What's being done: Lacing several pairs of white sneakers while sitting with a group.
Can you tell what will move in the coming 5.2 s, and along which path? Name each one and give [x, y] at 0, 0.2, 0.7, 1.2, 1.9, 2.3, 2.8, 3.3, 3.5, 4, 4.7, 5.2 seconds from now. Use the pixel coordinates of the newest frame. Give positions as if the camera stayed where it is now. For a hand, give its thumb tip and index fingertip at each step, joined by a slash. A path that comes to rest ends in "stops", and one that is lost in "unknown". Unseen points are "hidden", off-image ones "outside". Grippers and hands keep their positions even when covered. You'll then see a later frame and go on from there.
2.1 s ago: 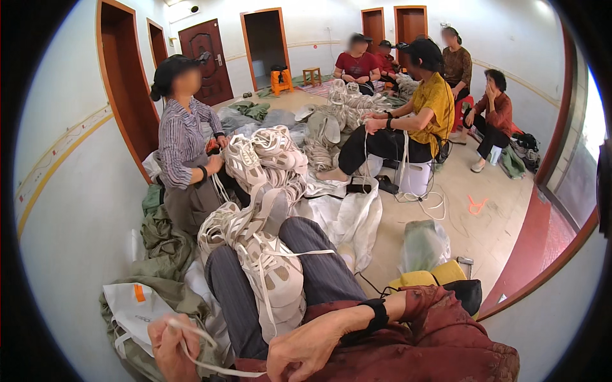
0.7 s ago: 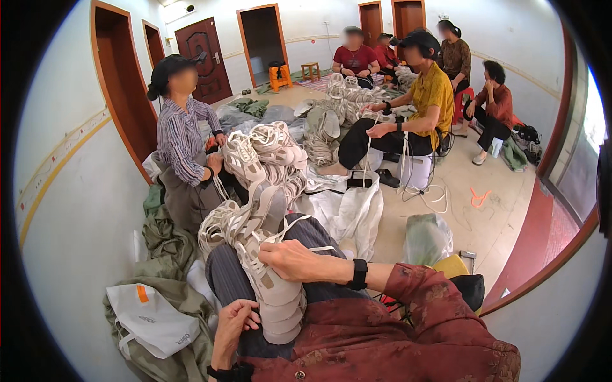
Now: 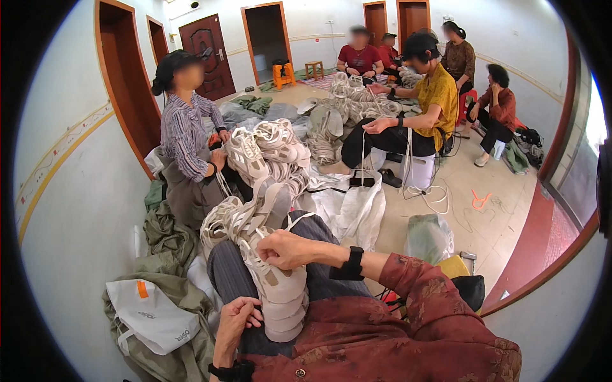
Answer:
flat white shoelace: [262, 253] [263, 252] [260, 252] [261, 254] [264, 251] [266, 248] [265, 244] [263, 250] [266, 248] [259, 250] [282, 242] [274, 247]
right hand: [272, 258]/[270, 257] [272, 260]/[272, 259] [266, 255]/[264, 252] [267, 260]/[267, 257] [267, 251]/[273, 247] [281, 245]/[276, 243] [275, 240]/[269, 236] [279, 254]/[268, 248] [275, 249]/[267, 248] [272, 264]/[265, 261] [336, 240]/[333, 235] [286, 240]/[288, 235]

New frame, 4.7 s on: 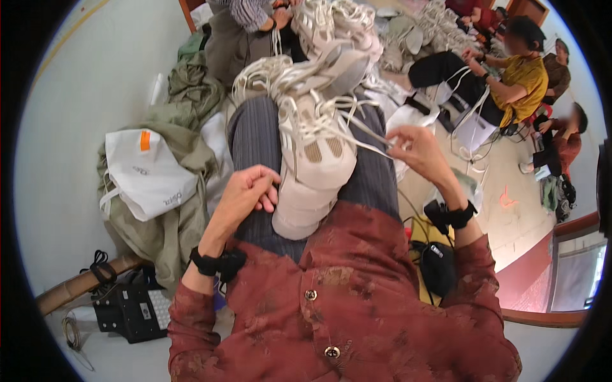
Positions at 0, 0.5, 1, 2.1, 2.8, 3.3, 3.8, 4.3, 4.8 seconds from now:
flat white shoelace: [333, 124] [322, 126] [333, 131] [298, 130] [296, 122] [323, 126] [304, 141] [312, 133] [313, 137]
left hand: [271, 176]/[279, 183] [271, 178]/[279, 185] [272, 177]/[280, 184] [267, 184]/[276, 191] [269, 179]/[275, 185] [278, 195]/[278, 183] [275, 180]/[281, 182] [269, 157]/[282, 177] [280, 155]/[294, 169]
right hand: [394, 149]/[392, 142] [341, 123]/[343, 119] [487, 75]/[472, 74] [305, 139]/[297, 132] [293, 134]/[290, 130] [260, 240]/[253, 240] [276, 356]/[262, 345] [281, 343]/[268, 331] [284, 341]/[274, 331]

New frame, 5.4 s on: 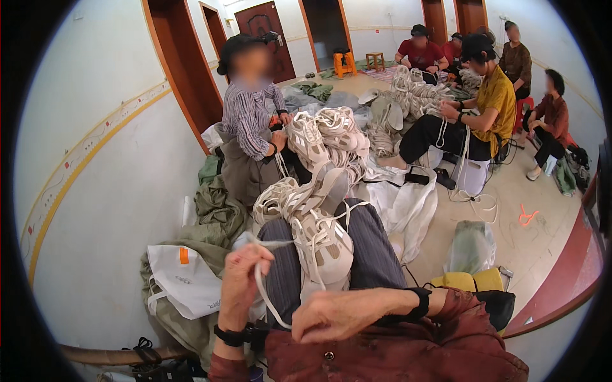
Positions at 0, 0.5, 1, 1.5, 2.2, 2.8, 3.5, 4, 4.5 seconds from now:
flat white shoelace: [309, 244] [306, 211] [320, 228] [299, 234] [324, 231] [320, 226] [324, 229] [393, 220] [365, 225]
left hand: [258, 250]/[269, 260] [155, 185]/[162, 179] [185, 226]/[192, 221] [252, 252]/[256, 245] [266, 263]/[273, 257] [287, 261]/[293, 260] [280, 248]/[287, 230] [332, 223]/[328, 171] [327, 239]/[327, 217]
right hand: [309, 342]/[306, 338] [317, 196]/[313, 193] [325, 233]/[320, 230] [309, 239]/[308, 237] [387, 228]/[389, 224] [344, 224]/[336, 213] [328, 228]/[333, 236] [440, 201]/[432, 214] [429, 205]/[417, 216]

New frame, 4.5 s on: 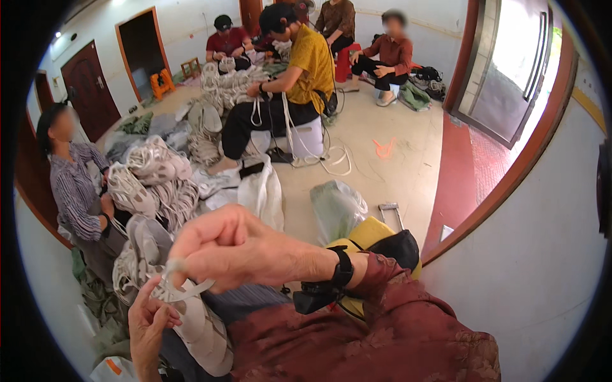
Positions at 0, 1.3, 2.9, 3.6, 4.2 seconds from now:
flat white shoelace: [174, 289] [167, 290] [153, 306] [163, 298] [184, 291]
left hand: [167, 308]/[158, 282] [142, 296]/[150, 297] [62, 311]/[58, 299] [152, 334]/[146, 324] [178, 334]/[178, 324]
right hand: [189, 262]/[189, 278] [212, 200]/[209, 204] [179, 293]/[172, 291] [175, 296]/[170, 293] [243, 248]/[257, 245]

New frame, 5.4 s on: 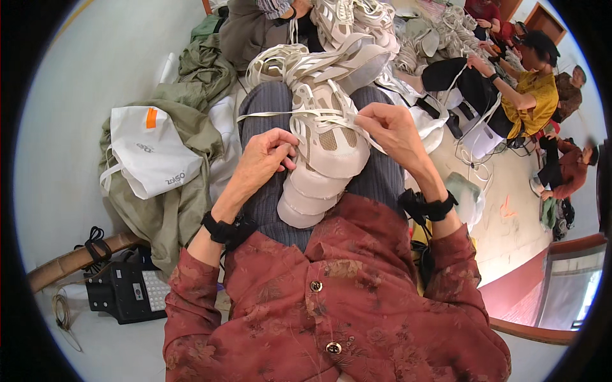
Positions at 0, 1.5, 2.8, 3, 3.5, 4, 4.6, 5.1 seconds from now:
flat white shoelace: [327, 117] [319, 119] [309, 118] [309, 122] [322, 125] [320, 130] [336, 123] [342, 125]
left hand: [290, 144]/[297, 144] [292, 146]/[298, 146] [278, 139]/[277, 145] [277, 135]/[277, 144] [284, 127]/[285, 143] [287, 130]/[288, 141] [178, 203]/[191, 226] unknown
right hand: [362, 119]/[360, 121] [324, 128]/[321, 116] [296, 153]/[295, 146] [279, 222]/[266, 215] [279, 337]/[267, 325] [266, 322]/[257, 311] [298, 307]/[290, 293] [294, 299]/[284, 289]

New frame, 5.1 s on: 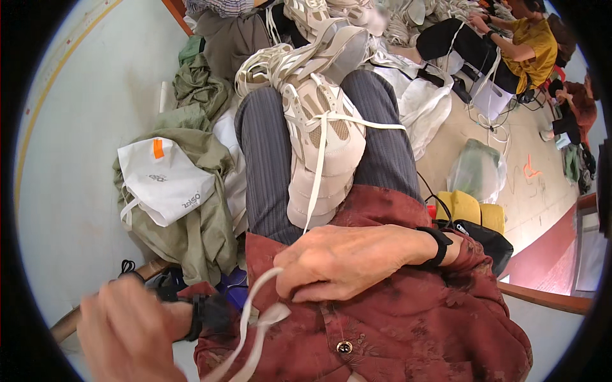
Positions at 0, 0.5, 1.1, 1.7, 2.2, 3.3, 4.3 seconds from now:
white and beige sneaker upper: [323, 124] [323, 124] [323, 124] [323, 124] [323, 124] [305, 77] [347, 65]
flat white shoelace: [322, 119] [311, 125] [328, 120] [304, 69] [309, 90] [284, 64] [323, 55]
left hand: outside [221, 138]/[231, 146] [274, 164]/[282, 155] [275, 158]/[281, 159] [287, 152]/[295, 153] [315, 185]/[323, 158] [326, 169]/[328, 158]
right hand: [305, 303]/[294, 294] [367, 136]/[354, 119] [403, 127]/[403, 125] [292, 16]/[289, 13] [368, 112]/[360, 101] [320, 57]/[319, 54] [357, 76]/[356, 64]

